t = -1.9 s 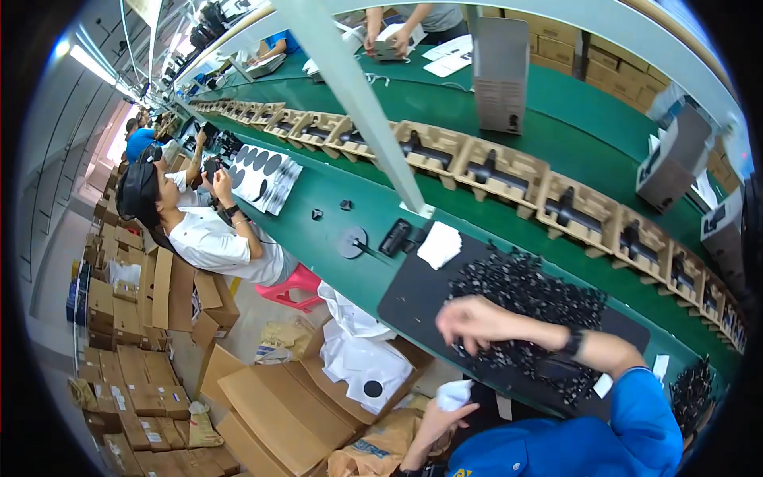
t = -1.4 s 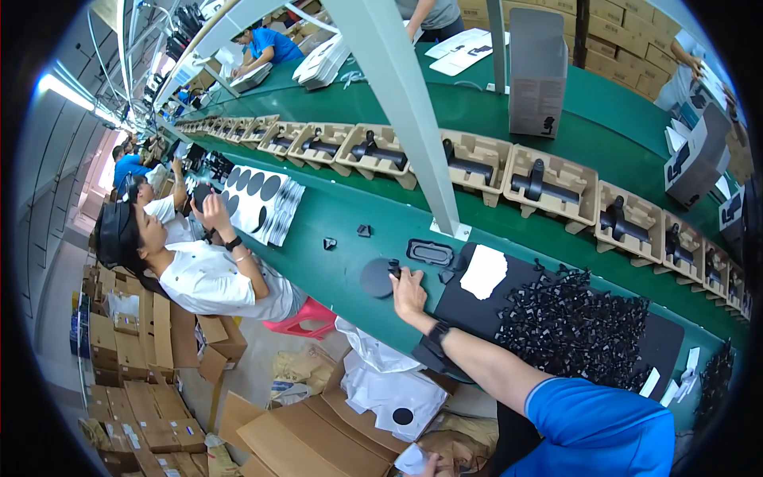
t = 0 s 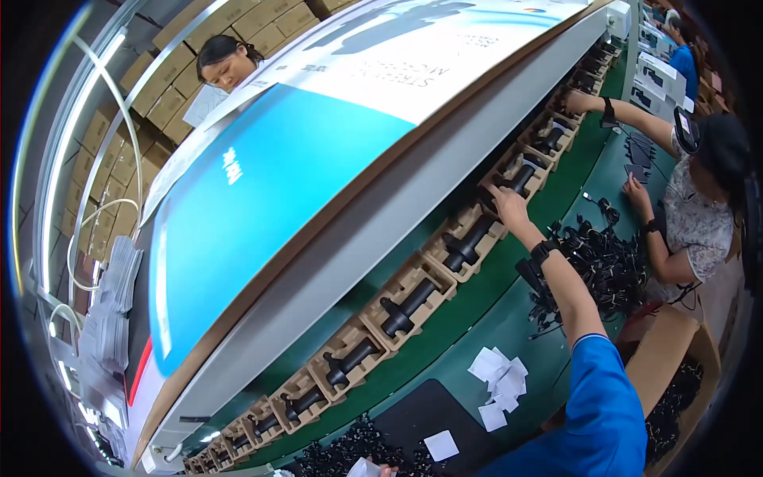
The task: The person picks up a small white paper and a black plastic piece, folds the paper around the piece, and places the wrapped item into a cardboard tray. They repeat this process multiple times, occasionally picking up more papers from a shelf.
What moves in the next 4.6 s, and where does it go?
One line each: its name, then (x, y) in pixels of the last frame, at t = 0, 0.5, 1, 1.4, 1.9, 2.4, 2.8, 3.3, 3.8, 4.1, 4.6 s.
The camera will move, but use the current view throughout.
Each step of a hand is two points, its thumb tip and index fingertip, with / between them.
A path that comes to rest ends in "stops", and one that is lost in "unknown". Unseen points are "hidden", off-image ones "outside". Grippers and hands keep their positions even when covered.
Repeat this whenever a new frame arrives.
stack of small white paper sleeves: (364, 469) outside outside outside outside outside outside outside outside outside outside
round black pop filter with clip arm: (488, 198) (487, 217) (487, 217) (487, 217) (487, 217) hidden hidden hidden hidden hidden hidden
small white paper packet: (485, 364) (485, 364) (473, 374) (465, 375) (484, 247) hidden hidden hidden hidden hidden hidden
small black plastic piece: hidden hidden hidden hidden hidden hidden hidden hidden hidden (360, 469) outside
left hand: (386, 471)/(378, 466) outside/(370, 476) outside outside outside outside outside outside outside outside outside
right hand: (497, 204)/(488, 185) (499, 220)/(494, 208) (481, 375)/(485, 358) (471, 377)/(474, 362) (501, 242)/(497, 235) (494, 211)/(489, 200) (496, 207)/(495, 206) (492, 199)/(486, 184) outside/(349, 473) (366, 472)/(357, 467) outside

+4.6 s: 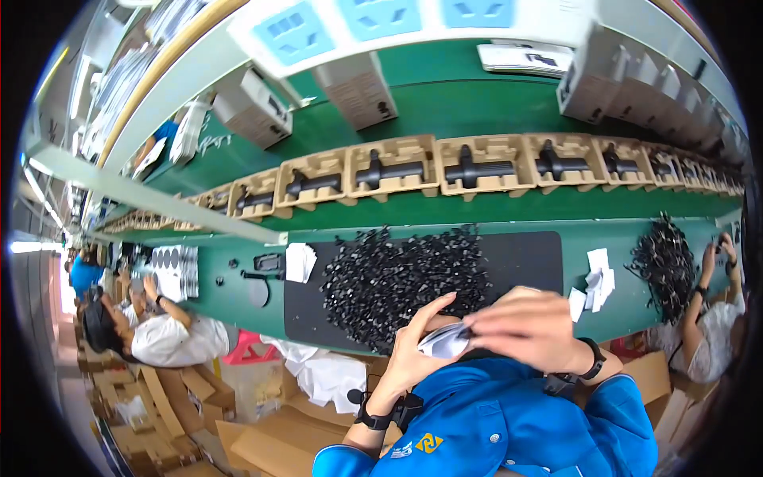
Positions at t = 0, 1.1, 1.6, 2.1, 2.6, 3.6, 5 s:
stack of small white paper sleeves: (441, 343) (473, 322) (488, 312) (465, 312) (430, 328) (211, 287) (490, 225)
small black plastic piece: (466, 330) (546, 331) hidden hidden hidden hidden hidden
small white paper sleeve: (448, 332) (504, 326) (511, 334) (492, 337) (460, 342) (223, 279) (534, 245)
round black pop filter with clip arm: (256, 291) (256, 291) (256, 291) (256, 291) (256, 291) (221, 294) (644, 159)
left hand: (465, 349)/(448, 294) (513, 340)/(479, 272) (518, 332)/(499, 277) (500, 335)/(484, 287) (451, 331)/(443, 319) (216, 279)/(216, 278) (508, 233)/(495, 224)
right hand: (480, 332)/(480, 316) (550, 349)/(548, 320) (550, 332)/(546, 316) (538, 343)/(529, 326) (471, 336)/(468, 330) (339, 317)/(341, 308) (642, 169)/(642, 159)

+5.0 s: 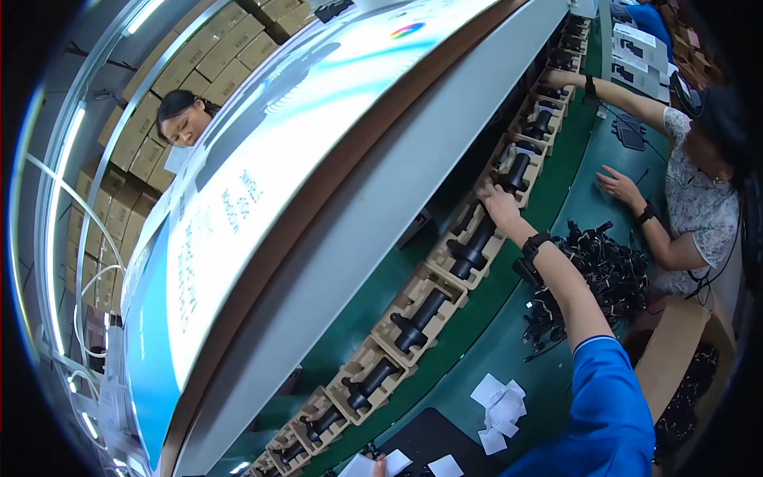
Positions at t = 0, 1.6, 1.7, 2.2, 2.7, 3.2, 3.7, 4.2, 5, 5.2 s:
stack of small white paper sleeves: (359, 467) (391, 457) (394, 457) outside outside outside outside outside stops
small white paper sleeve: (396, 463) (451, 234) (451, 234) hidden hidden hidden hidden hidden hidden hidden
small black plastic piece: hidden hidden hidden hidden hidden hidden (381, 471) outside hidden hidden
left hand: (377, 463)/(368, 458) (398, 455)/(404, 447) (400, 454)/(407, 445) outside/(409, 471) outside outside outside outside outside outside
right hand: (494, 207)/(486, 196) (484, 265)/(476, 234) (467, 314)/(456, 282) outside outside outside (392, 474)/(385, 472) outside outside outside

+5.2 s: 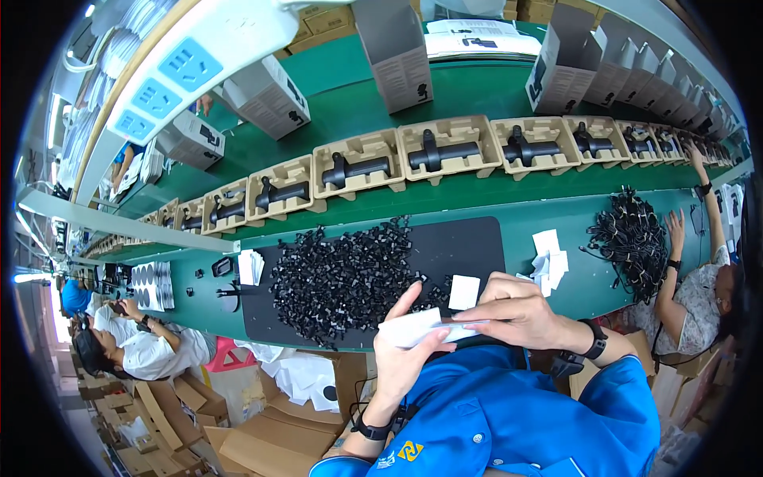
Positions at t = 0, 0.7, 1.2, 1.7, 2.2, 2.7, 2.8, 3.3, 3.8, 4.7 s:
stack of small white paper sleeves: (409, 328) (271, 349) (235, 377) (233, 340) (347, 307) (422, 230) (423, 226) (429, 222) (530, 185) (403, 227)
small white paper sleeve: (459, 330) (293, 352) (247, 368) (252, 340) (405, 298) (456, 247) (453, 245) (461, 241) (563, 206) (613, 144)
round black pop filter with clip arm: (229, 299) (229, 299) (221, 298) (217, 320) (398, 309) (628, 136) (625, 134) (618, 142) (653, 129) hidden
left hand: (443, 333)/(416, 287) (283, 352)/(276, 331) (240, 369)/(236, 366) (240, 337)/(237, 330) (380, 290)/(376, 278) (446, 236)/(433, 228) (444, 235)/(430, 227) (452, 232)/(436, 225) (550, 197)/(541, 188) (428, 233)/(416, 230)
right hand: (476, 329)/(461, 315) (295, 354)/(292, 347) (232, 300)/(234, 285) (231, 326)/(231, 310) (378, 297)/(403, 270) (621, 154)/(636, 133) (622, 149)/(634, 127) (614, 153)/(616, 145) (579, 207)/(568, 198) (617, 151)/(620, 150)

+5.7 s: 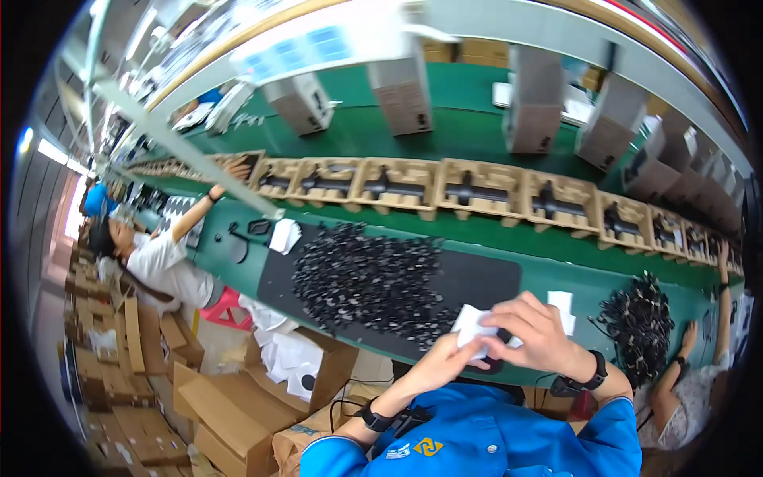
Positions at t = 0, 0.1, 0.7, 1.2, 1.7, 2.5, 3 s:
stack of small white paper sleeves: (473, 327) (437, 335) (270, 329) (237, 351) (245, 274) (431, 247) (462, 263)
round black pop filter with clip arm: (236, 249) (236, 249) (236, 249) (216, 240) (209, 284) (661, 250) (651, 229)
left hand: (477, 338)/(490, 330) (446, 349)/(458, 341) (281, 336)/(281, 327) (245, 339)/(241, 337) (258, 286)/(252, 253) (459, 263)/(453, 244) (482, 280)/(472, 245)
right hand: (485, 345)/(486, 317) (444, 350)/(445, 336) (256, 270)/(263, 267) (243, 240)/(246, 232) (262, 290)/(269, 278) (650, 265)/(669, 246) (651, 236)/(657, 221)

